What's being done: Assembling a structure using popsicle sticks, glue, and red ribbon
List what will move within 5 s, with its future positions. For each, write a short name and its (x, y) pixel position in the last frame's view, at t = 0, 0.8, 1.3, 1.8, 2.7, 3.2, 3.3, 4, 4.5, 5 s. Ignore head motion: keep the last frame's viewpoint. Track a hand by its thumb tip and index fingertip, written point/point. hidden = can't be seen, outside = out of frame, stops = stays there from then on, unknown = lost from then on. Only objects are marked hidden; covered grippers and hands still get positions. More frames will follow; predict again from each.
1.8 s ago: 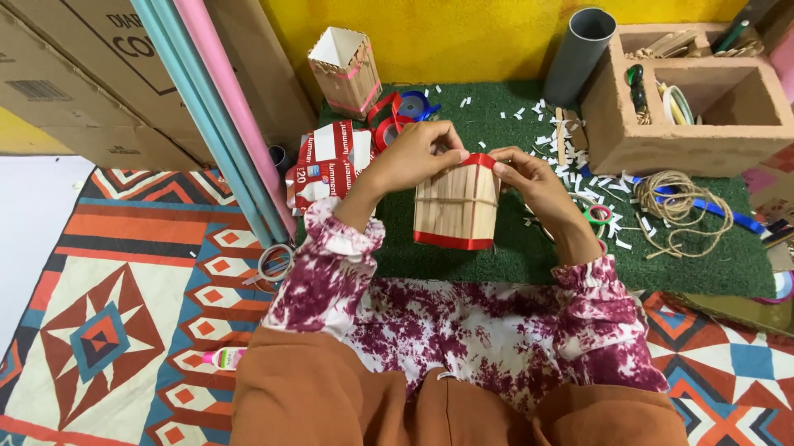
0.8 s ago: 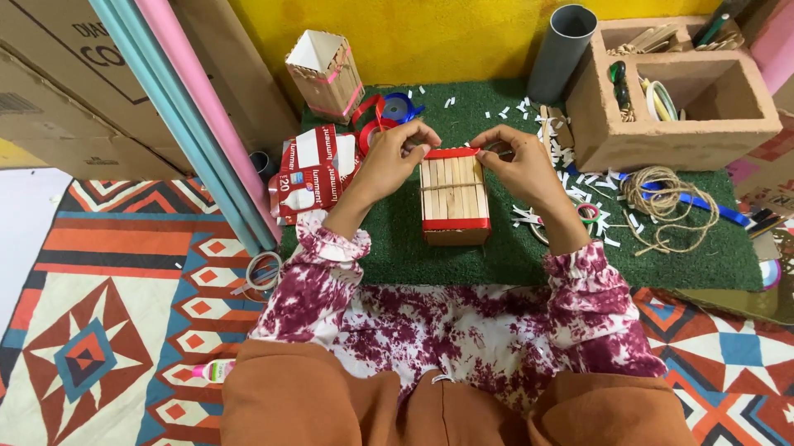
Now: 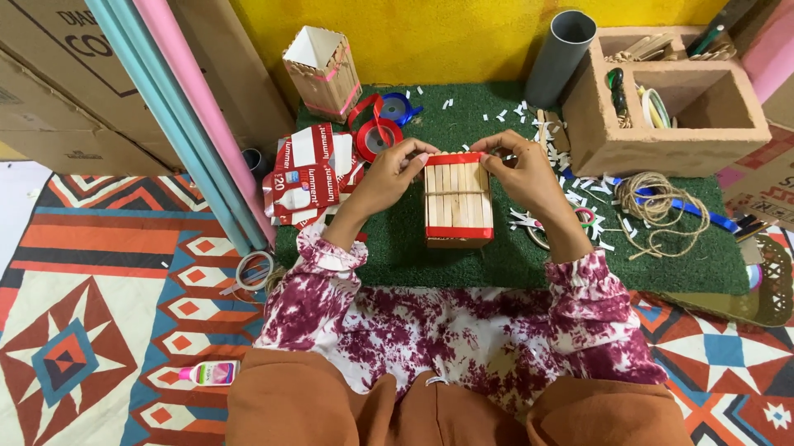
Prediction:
popsicle stick box with red trim: (458, 198) (462, 229) (449, 236) (409, 235) (422, 228) stops
red ribbon strip: (454, 159) (460, 190) (462, 192) (419, 192) (440, 188) (442, 187) (442, 188) (462, 198) (469, 209) (478, 210)
left hand: (422, 155)/(435, 151) (430, 180)/(449, 179) (425, 182)/(442, 181) (432, 188)/(444, 182) (445, 187)/(442, 175) (444, 177)/(443, 176) (442, 178)/(444, 174) (437, 195)/(444, 181) (432, 191)/(439, 177) (429, 191)/(437, 177)
right hand: (484, 160)/(476, 154) (487, 187)/(486, 175) (474, 209)/(483, 172) (446, 209)/(443, 193) (452, 197)/(452, 177) (451, 195)/(452, 179) (449, 194)/(452, 179) (467, 189)/(464, 178) (495, 208)/(494, 203) (538, 211)/(534, 203)

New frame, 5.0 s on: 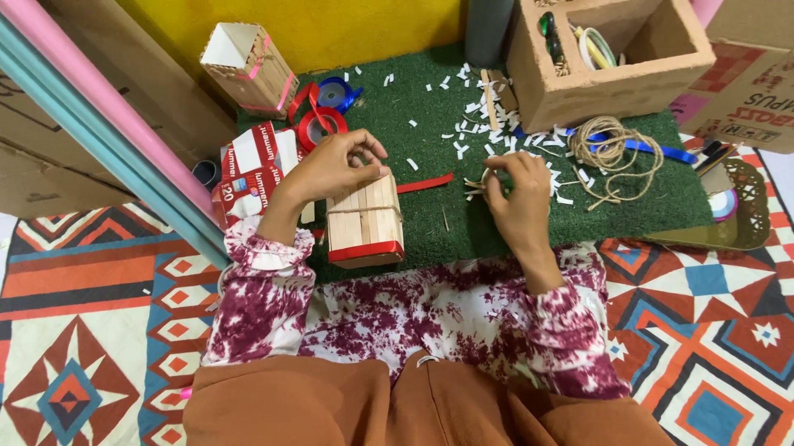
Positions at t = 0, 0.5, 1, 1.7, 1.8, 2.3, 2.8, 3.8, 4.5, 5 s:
green-handled scissors: (500, 185) (518, 194) (586, 172) (599, 166) (603, 168) (605, 178) (604, 194) (581, 164) (563, 156) (552, 162)
thin white tape roll: (513, 185) (513, 185) (518, 185) (539, 153) (540, 153) (546, 175) (538, 180) (524, 176) (521, 167) (521, 167)
left hand: (373, 175)/(381, 159) (412, 166)/(411, 155) (473, 215)/(489, 196) (480, 179)/(482, 176) (484, 177)/(486, 173) (543, 177)/(536, 147) (506, 154)/(510, 159) (535, 127)/(536, 126) (502, 115)/(506, 118) (480, 166)/(485, 169)
right hand: (492, 176)/(486, 168) (541, 210)/(533, 186) (569, 185)/(587, 152) (567, 170)/(583, 143) (577, 170)/(589, 144) (576, 192)/(582, 165) (571, 200)/(586, 175) (607, 194)/(588, 146) (576, 180)/(566, 151) (512, 173)/(502, 162)

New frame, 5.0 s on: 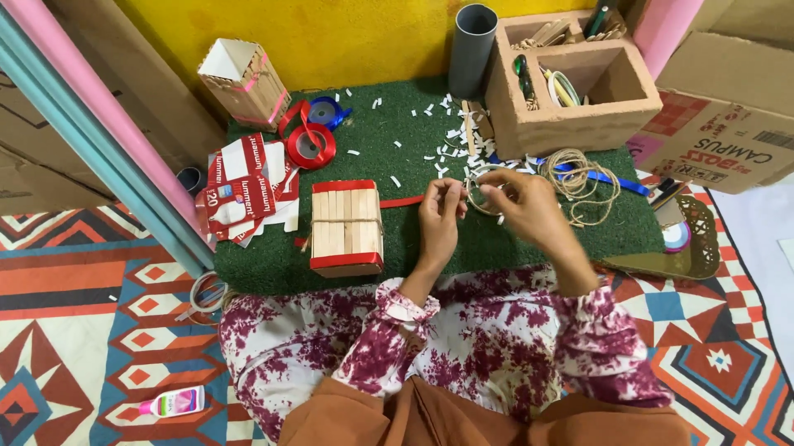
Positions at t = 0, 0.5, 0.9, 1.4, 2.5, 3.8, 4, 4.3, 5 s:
small piece of white tape: (464, 186) (470, 230) (435, 191) (422, 196) (417, 202) (423, 201) (420, 201) (419, 198) (419, 194)
left hand: (457, 185)/(462, 188) (464, 239)/(466, 238) (405, 172)/(402, 170) (404, 201)/(403, 196) (401, 203)/(407, 202) (413, 205)/(412, 201) (410, 205)/(409, 201) stops
right hand: (487, 193)/(478, 183) (477, 228)/(474, 222) (442, 194)/(447, 187) (429, 198)/(430, 196) (429, 203)/(430, 202) (435, 200)/(439, 196) (430, 199)/(430, 192) (427, 201)/(427, 191) (423, 203)/(420, 200)

